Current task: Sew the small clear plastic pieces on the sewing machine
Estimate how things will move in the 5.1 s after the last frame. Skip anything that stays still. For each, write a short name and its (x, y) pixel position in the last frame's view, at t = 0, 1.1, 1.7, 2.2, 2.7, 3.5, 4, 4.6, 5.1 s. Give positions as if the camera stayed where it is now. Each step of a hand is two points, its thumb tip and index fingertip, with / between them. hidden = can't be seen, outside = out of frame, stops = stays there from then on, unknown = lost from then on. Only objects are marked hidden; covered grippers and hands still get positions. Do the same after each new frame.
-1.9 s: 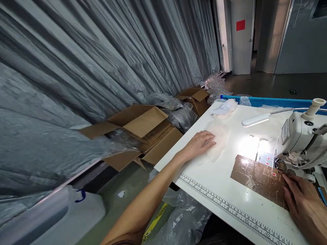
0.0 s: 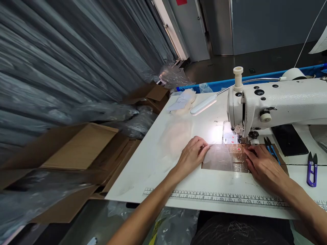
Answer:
clear plastic piece: (219, 157) (216, 154) (233, 158) (230, 157) (224, 151) (231, 149) stops
left hand: (207, 146)/(206, 149) (209, 142)/(213, 136) (235, 149)/(238, 152) (231, 152)/(230, 155) unknown
right hand: (251, 157)/(242, 150) (252, 148)/(246, 143) (250, 150)/(244, 147) (237, 157)/(239, 163) (241, 149)/(240, 147) (246, 156)/(237, 151) (244, 162)/(234, 158) (244, 155)/(235, 148) (244, 155)/(234, 148)

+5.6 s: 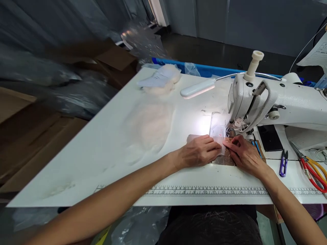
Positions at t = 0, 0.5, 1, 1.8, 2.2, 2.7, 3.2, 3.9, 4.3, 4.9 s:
left hand: (219, 151)/(217, 153) (219, 151)/(216, 153) (221, 150)/(221, 150) (223, 158)/(220, 142) (220, 151)/(219, 142) (222, 149)/(221, 140) (222, 142)/(224, 134) (222, 142)/(224, 135) (222, 142)/(224, 135) (217, 142)/(221, 144)
right hand: (230, 149)/(222, 143) (231, 148)/(223, 142) (235, 146)/(228, 138) (230, 155)/(220, 152) (231, 155)/(220, 151) (231, 155)/(220, 151) (232, 150)/(221, 145) stops

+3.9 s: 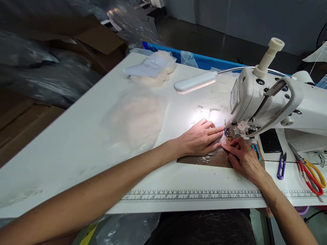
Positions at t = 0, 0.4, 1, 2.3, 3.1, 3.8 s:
clear plastic piece: (217, 142) (218, 141) (217, 138) (216, 134) (216, 129) (214, 125)
left hand: (220, 143)/(222, 135) (221, 143)/(223, 135) (215, 143)/(219, 145) (214, 150)/(221, 147) (217, 146)/(220, 141) (218, 145)/(219, 137)
right hand: (231, 152)/(220, 145) (231, 151)/(220, 146) (231, 151)/(220, 146) (229, 148)/(222, 139) (228, 148)/(223, 137) (238, 139)/(240, 142)

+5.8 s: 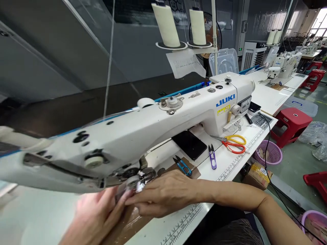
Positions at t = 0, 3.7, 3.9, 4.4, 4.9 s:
clear plastic piece: hidden outside outside outside (116, 229)
left hand: (119, 199)/(127, 192) outside outside outside (97, 228)/(100, 231)

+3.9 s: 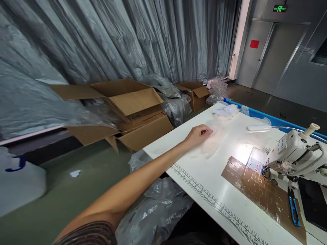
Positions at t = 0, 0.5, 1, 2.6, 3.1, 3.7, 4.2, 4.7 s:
clear plastic piece: (215, 132) (242, 179) (246, 178) (246, 175) (254, 179) stops
left hand: (212, 131)/(210, 135) (249, 215)/(246, 207) (245, 168)/(242, 169) (253, 149)/(258, 152) (254, 190)/(259, 173) (259, 179)/(258, 181) (257, 176)/(256, 181) (256, 179)/(253, 183)

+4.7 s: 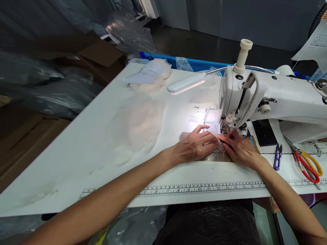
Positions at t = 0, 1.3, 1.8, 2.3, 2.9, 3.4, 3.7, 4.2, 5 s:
left hand: (214, 143)/(213, 147) (215, 144)/(215, 147) (214, 146)/(216, 148) (215, 143)/(217, 139) (217, 146)/(218, 138) (216, 138)/(218, 131) (215, 138)/(218, 132) (215, 138)/(218, 132) (215, 138)/(220, 131)
right hand: (223, 144)/(216, 136) (226, 145)/(218, 140) (226, 151)/(217, 147) (225, 151)/(217, 147) (226, 152)/(218, 147) (225, 147)/(219, 142) stops

